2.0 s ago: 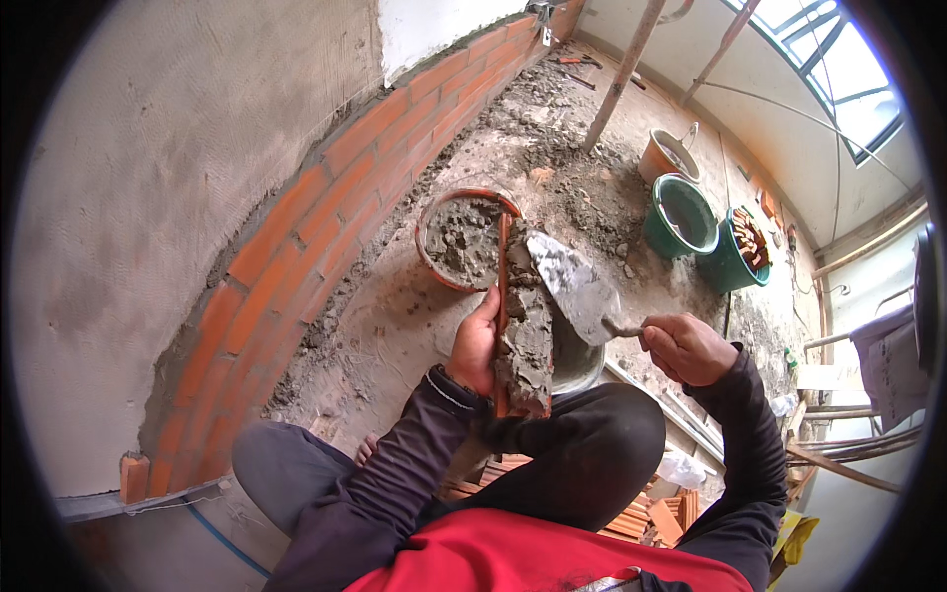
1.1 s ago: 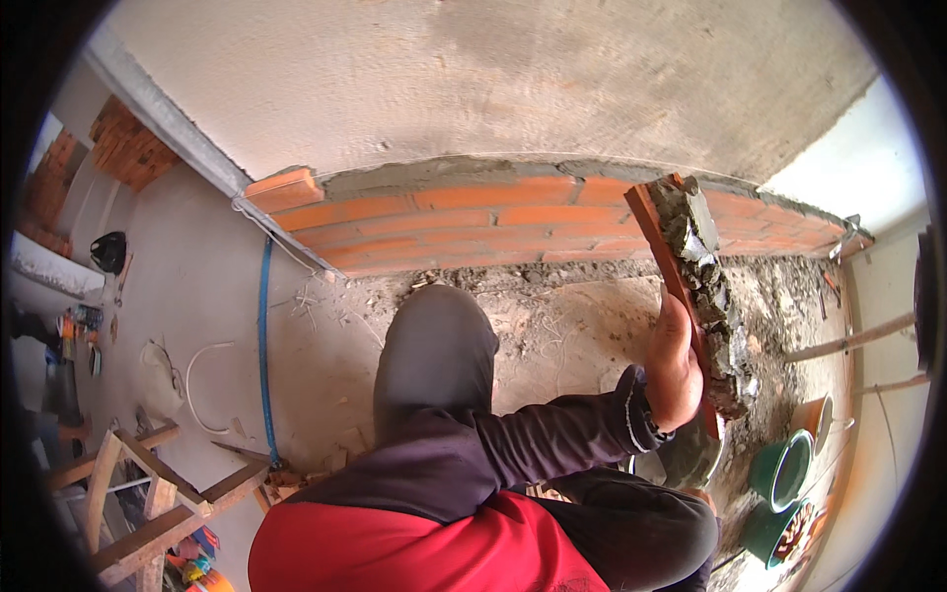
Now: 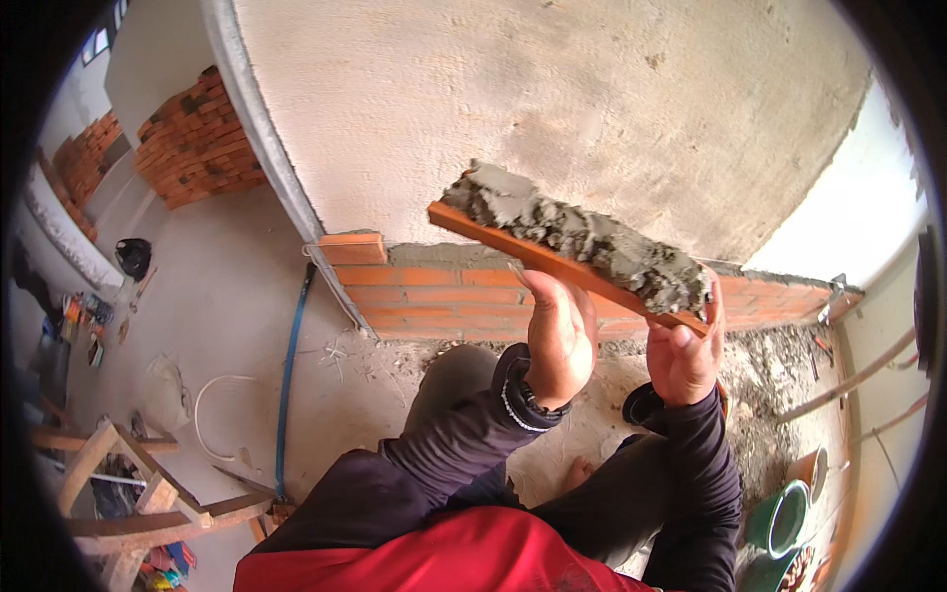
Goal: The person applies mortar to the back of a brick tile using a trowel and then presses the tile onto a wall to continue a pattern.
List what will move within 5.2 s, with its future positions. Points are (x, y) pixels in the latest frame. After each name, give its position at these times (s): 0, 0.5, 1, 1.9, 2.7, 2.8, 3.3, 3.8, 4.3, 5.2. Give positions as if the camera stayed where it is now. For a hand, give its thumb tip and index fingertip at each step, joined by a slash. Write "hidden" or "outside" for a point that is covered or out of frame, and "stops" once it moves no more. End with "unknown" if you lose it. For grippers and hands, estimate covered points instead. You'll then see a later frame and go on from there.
long orange brick tile: (570, 258) (595, 246) (569, 253) (469, 279) (468, 264) (469, 262) (471, 258) (474, 254) stops
left hand: (518, 277)/(569, 224) (427, 378)/(416, 373) (467, 311)/(477, 277) (419, 292)/(417, 284) (420, 265)/(425, 256) (421, 262)/(428, 255) (422, 252)/(434, 253) (419, 243)/(436, 254) (423, 236)/(425, 262) (520, 253)/(430, 251)
right hand: (682, 331)/(693, 255) (736, 311)/(721, 276) (693, 293)/(684, 278) (540, 284)/(541, 268) (537, 271)/(543, 263) (539, 270)/(544, 263) (537, 262)/(557, 245) (545, 255)/(563, 238) (549, 252)/(563, 238) (552, 250)/(557, 243)

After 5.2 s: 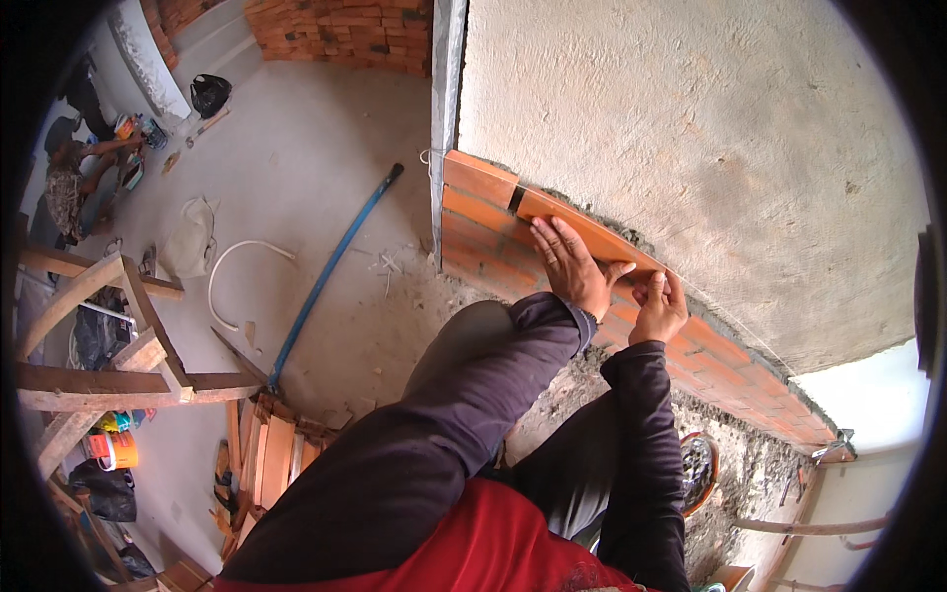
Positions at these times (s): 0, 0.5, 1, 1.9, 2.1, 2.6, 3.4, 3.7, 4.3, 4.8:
long orange brick tile: (592, 237) (595, 236) (595, 236) (589, 234) (590, 236) (593, 233) (594, 231) (588, 237) (581, 221) (568, 206)
left hand: (632, 262)/(552, 218) (636, 266)/(554, 216) (637, 266)/(558, 211) (631, 263)/(551, 209) (633, 264)/(552, 210) (630, 261)/(554, 211) (630, 257)/(562, 217) (624, 263)/(556, 223) (618, 246)/(535, 199) (611, 233)/(526, 184)
right hand: (658, 273)/(663, 267) (658, 275)/(664, 268) (657, 271)/(660, 266) (660, 279)/(662, 273) (656, 271)/(656, 269) (659, 267)/(658, 268) (624, 414)/(617, 404) (603, 419)/(603, 406) (560, 522)/(563, 515) (532, 555)/(541, 555)

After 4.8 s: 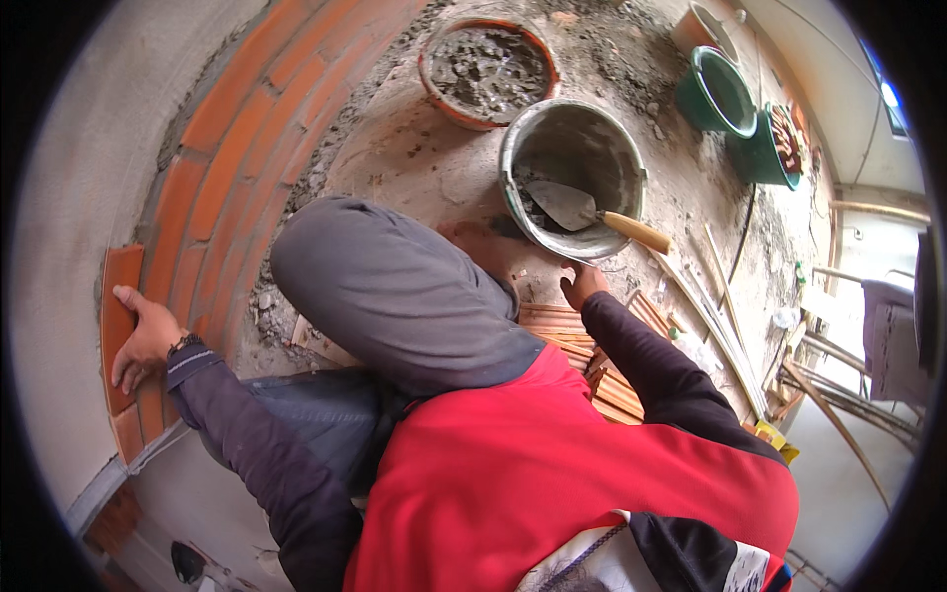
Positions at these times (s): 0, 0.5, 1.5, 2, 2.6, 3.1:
long orange brick tile: (120, 329) (133, 309) (119, 338) stops
left hand: (124, 279)/(118, 381) (137, 262)/(127, 361) (142, 278)/(127, 359) (155, 271)/(118, 343) (146, 391)/(126, 356) (148, 397)/(124, 357)
right hand: (562, 278)/(566, 265) (679, 237)/(675, 234) (281, 310)/(259, 299) (288, 301)/(270, 284) (199, 366)/(186, 352) (195, 338)/(186, 326)

